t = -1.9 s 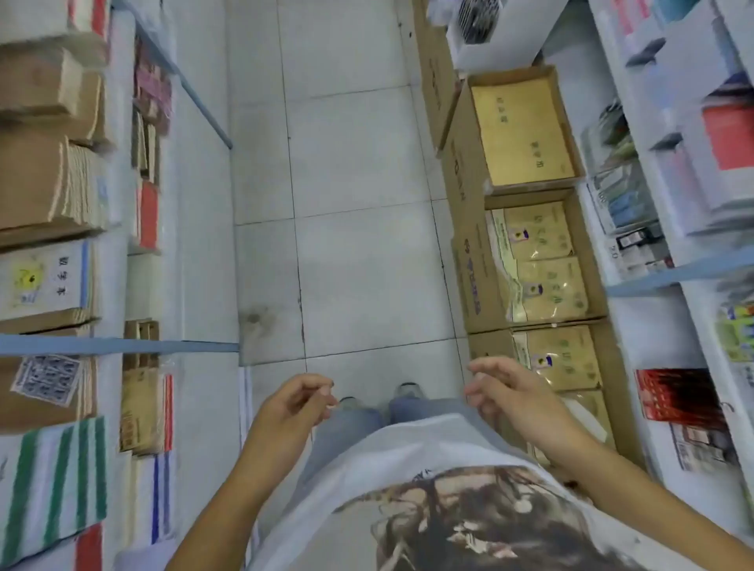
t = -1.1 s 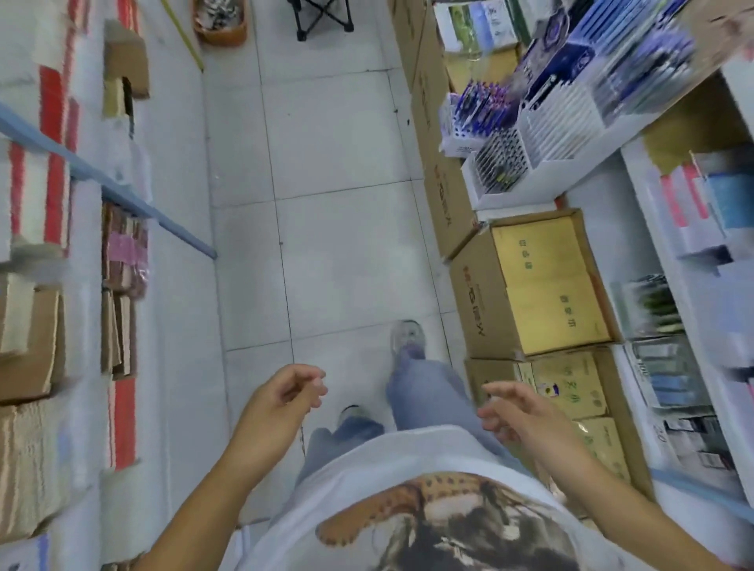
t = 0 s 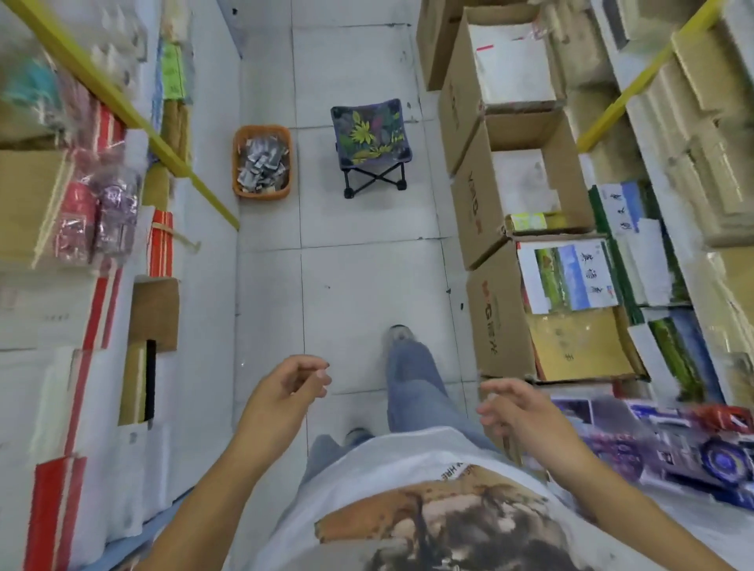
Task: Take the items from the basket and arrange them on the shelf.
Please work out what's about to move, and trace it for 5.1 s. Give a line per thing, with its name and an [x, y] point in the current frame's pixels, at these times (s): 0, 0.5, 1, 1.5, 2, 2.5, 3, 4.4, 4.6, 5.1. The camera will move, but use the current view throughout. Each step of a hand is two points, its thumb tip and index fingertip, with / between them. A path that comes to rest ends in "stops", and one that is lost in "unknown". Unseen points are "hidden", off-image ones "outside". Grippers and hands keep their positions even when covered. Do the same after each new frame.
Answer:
pencil lead case, 0.5 mm: hidden hidden hidden hidden hidden hidden hidden [217, 53] [201, 36] [157, 26]
pencil lead case, 0.5 mm: hidden hidden hidden hidden hidden hidden hidden [201, 82] [177, 67] [147, 73]
left hand: [318, 372]/[325, 369] [262, 222]/[267, 218] [226, 84]/[227, 80] [189, 74]/[190, 68] [203, 28]/[198, 19] [244, 117]/[237, 128] [262, 164]/[248, 167] [206, 65]/[195, 73] [184, 54]/[177, 54] [154, 58]/[148, 58]
right hand: [492, 400]/[481, 389] [395, 161]/[385, 160] [351, 54]/[343, 56] outside/[246, 4] outside [239, 72]/[238, 79] [266, 152]/[254, 151] [207, 70]/[191, 62] [186, 57]/[159, 30] [128, 30]/[116, 29]

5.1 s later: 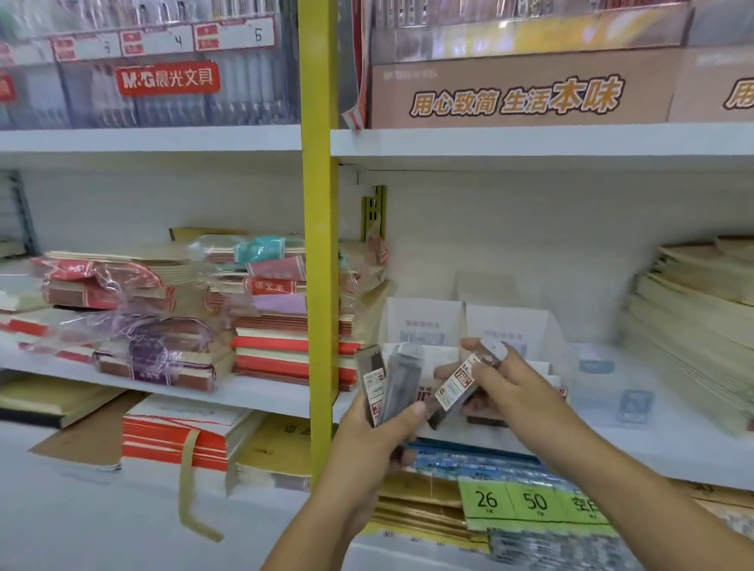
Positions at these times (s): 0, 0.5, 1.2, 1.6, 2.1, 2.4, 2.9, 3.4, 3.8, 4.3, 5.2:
pencil lead case, 0.5 mm: [459, 384] [419, 287] [394, 324] [391, 323] [386, 321] [386, 321] hidden hidden hidden hidden hidden
pencil lead case, 0.5 mm: [402, 383] [369, 356] [369, 362] [376, 358] [403, 360] [419, 294] [393, 315] [391, 318] [390, 321] [390, 321] hidden
pencil lead case, 0.5 mm: hidden hidden [355, 358] [362, 355] [374, 358] [362, 358] [358, 359] [371, 362] [402, 340] [407, 328] [388, 332]
pencil lead case, 0.5 mm: [373, 386] [347, 367] [334, 369] [340, 365] [344, 363] [333, 364] [327, 362] [332, 361] [341, 364] [329, 365] [338, 362]
left hand: [427, 405]/[415, 390] [384, 364]/[382, 368] [372, 369]/[371, 362] [385, 365]/[381, 359] [393, 374]/[384, 358] [368, 360]/[373, 359] [365, 363]/[369, 356] [375, 366]/[375, 350] [378, 369]/[382, 356] [372, 370]/[373, 360] [365, 362]/[371, 356]
right hand: [469, 361]/[454, 342] [439, 271]/[432, 258] [401, 304]/[395, 299] [382, 318]/[376, 315] [409, 319]/[405, 310] [440, 271]/[440, 254] [396, 299]/[387, 282] [380, 322]/[371, 309] [409, 306]/[407, 304] [425, 296]/[425, 285] [371, 306]/[365, 300]

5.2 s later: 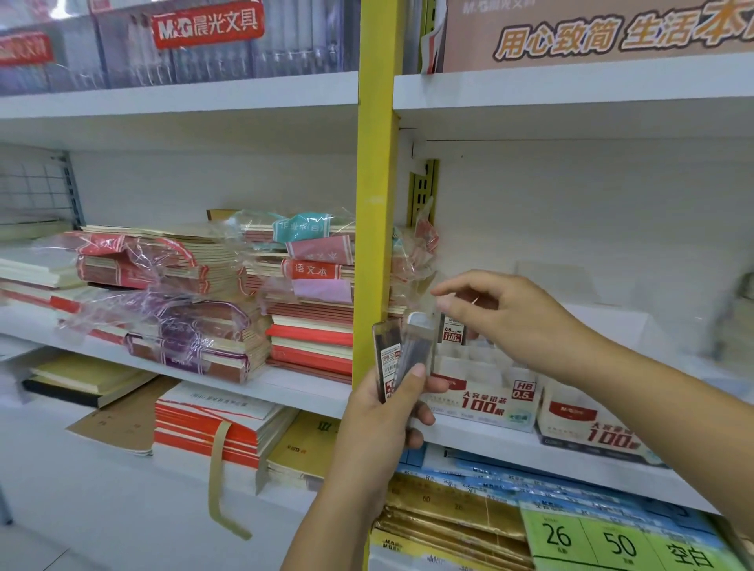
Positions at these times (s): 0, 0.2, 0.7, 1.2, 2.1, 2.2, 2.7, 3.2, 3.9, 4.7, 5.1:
pencil lead case, 0.5 mm: [416, 352] [441, 353] [469, 327] [453, 315] [456, 326] [456, 326] [456, 326] hidden hidden hidden hidden
pencil lead case, 0.5 mm: [389, 360] [411, 361] [395, 365] [390, 361] [466, 380] [473, 384] [459, 295] [454, 325] hidden hidden hidden
left hand: [421, 362]/[427, 355] [453, 362]/[449, 350] [432, 366]/[443, 362] [410, 364]/[433, 363] [427, 362]/[428, 344] [434, 358]/[441, 338] [458, 389]/[444, 332] [456, 393]/[449, 338] outside outside outside
right hand: [434, 296]/[424, 289] [435, 315]/[424, 313] [487, 294]/[480, 272] [454, 289]/[449, 278] [487, 387]/[489, 380] [474, 385]/[460, 354] [458, 285]/[457, 254] [460, 302]/[448, 287] outside outside outside

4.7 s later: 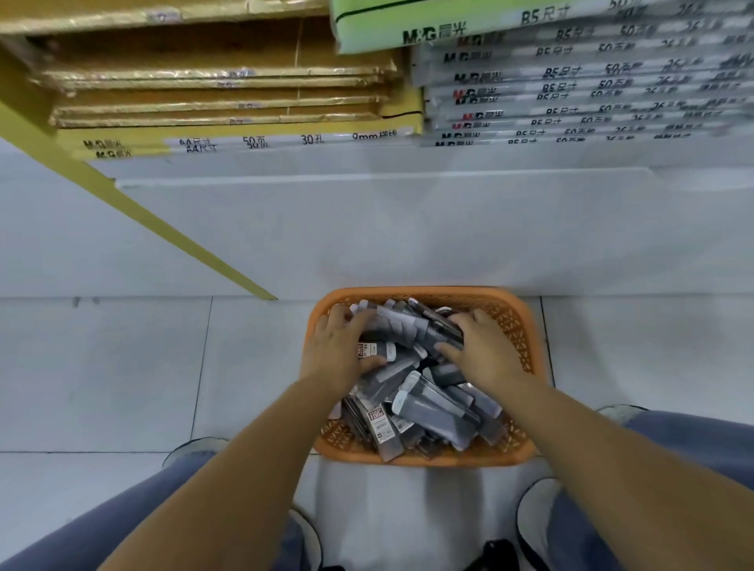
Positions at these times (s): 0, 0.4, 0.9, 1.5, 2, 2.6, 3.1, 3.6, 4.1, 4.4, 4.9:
pencil lead case, 0.5 mm: hidden hidden [454, 316] [459, 247] hidden hidden hidden hidden hidden hidden hidden
pencil lead case, 0.7 mm: hidden hidden [429, 320] [406, 250] hidden hidden hidden hidden hidden hidden hidden
pencil lead case, 0.5 mm: hidden hidden hidden [336, 339] outside hidden hidden hidden hidden hidden hidden
left hand: [386, 353]/[370, 306] [381, 349]/[367, 331] [357, 333]/[343, 337] [409, 296]/[401, 265] unknown
right hand: [436, 340]/[447, 320] [427, 353]/[432, 331] [452, 338]/[452, 321] [436, 320]/[436, 273] unknown

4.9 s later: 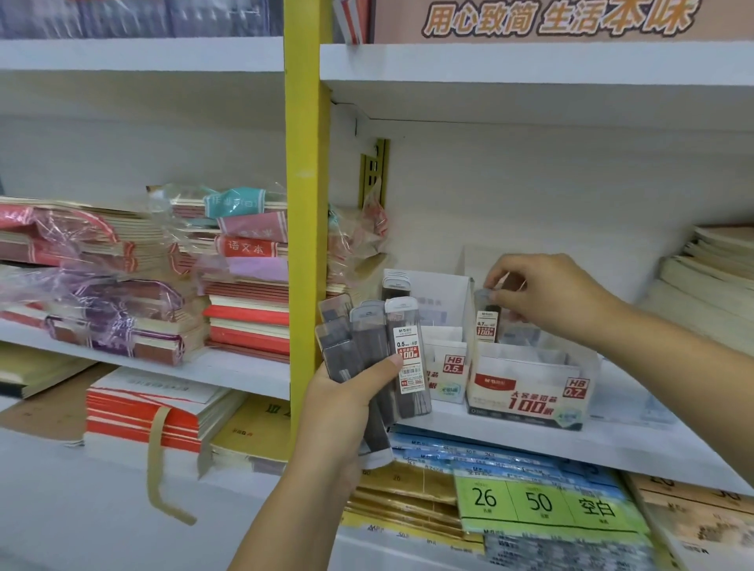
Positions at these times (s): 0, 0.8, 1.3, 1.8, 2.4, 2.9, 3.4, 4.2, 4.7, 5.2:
pencil lead case, 0.5 mm: [408, 358] [424, 287] [419, 306] stops
pencil lead case, 0.7 mm: [375, 351] [348, 358] [336, 352] [365, 356] [411, 336] [419, 338] [503, 292] hidden hidden hidden
pencil lead case, 0.7 mm: hidden hidden hidden hidden [359, 367] [351, 359] [392, 353] [455, 378] [491, 353] [519, 288]
pencil lead case, 0.5 mm: [357, 400] [333, 407] [323, 405] [342, 410] [336, 417] [331, 412] [369, 407] [403, 423] stops
pencil lead case, 0.5 mm: [333, 339] [310, 345] [297, 342] [329, 339] [328, 346] [317, 342] [362, 339] [412, 356] [405, 351] [411, 349]
clear pencil lead case: [336, 313] [310, 319] [300, 317] [333, 311] [332, 320] [322, 315] [367, 311] [416, 328] stops
left hand: [398, 355]/[379, 344] [369, 359]/[350, 349] [357, 358]/[337, 351] [395, 371]/[381, 355] [385, 376]/[382, 362] [370, 365]/[371, 354] [410, 365]/[405, 354] [461, 391]/[461, 381] [459, 394]/[449, 377] [457, 384]/[446, 384]
right hand: [486, 294]/[485, 291] [430, 267]/[428, 250] [417, 280]/[416, 275] [364, 338]/[363, 307] [423, 301]/[416, 291] [432, 302]/[434, 284] [508, 263]/[510, 252] [473, 341]/[466, 318] [520, 328]/[506, 301] [536, 267]/[532, 249]

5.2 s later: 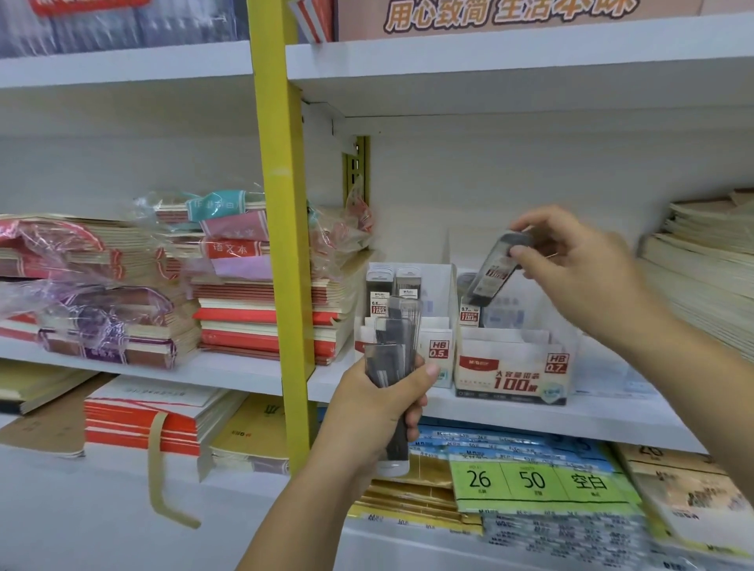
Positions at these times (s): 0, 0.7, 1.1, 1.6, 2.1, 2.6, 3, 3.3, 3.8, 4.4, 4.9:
pencil lead case, 0.7 mm: [495, 271] [471, 303] [471, 303] [471, 303] [471, 303] [471, 303] [471, 303] [471, 303] [471, 303] [471, 303] hidden
pencil lead case, 0.5 mm: [388, 406] [416, 405] [470, 367] [451, 398] [434, 283] [406, 294] [407, 296] [407, 296] [407, 296] [407, 296] hidden
pencil lead case, 0.5 mm: [394, 336] [412, 336] [416, 378] [362, 355] [343, 355] [327, 360] [366, 358] [419, 359] [424, 394] [412, 252] [406, 296]
clear pencil lead case: [403, 313] [416, 314] [424, 336] [359, 315] [337, 312] [319, 310] [352, 341] [354, 354] [349, 353] [338, 334] [342, 339]
left hand: [439, 366]/[429, 367] [447, 389]/[450, 371] [451, 383]/[448, 380] [413, 376]/[394, 352] [361, 353]/[367, 340] [342, 348]/[345, 338] [384, 371]/[383, 354] [393, 373]/[389, 357] [394, 381]/[381, 345] [346, 351]/[356, 339] [348, 357]/[358, 351]
right hand: [511, 249]/[505, 231] [438, 354]/[443, 336] [478, 331]/[484, 325] [456, 407]/[436, 351] [437, 274]/[454, 234] [401, 268]/[403, 264] [376, 326]/[377, 312] [442, 327]/[429, 331] [435, 418]/[415, 346] [414, 247]/[408, 214] [406, 268]/[398, 261]

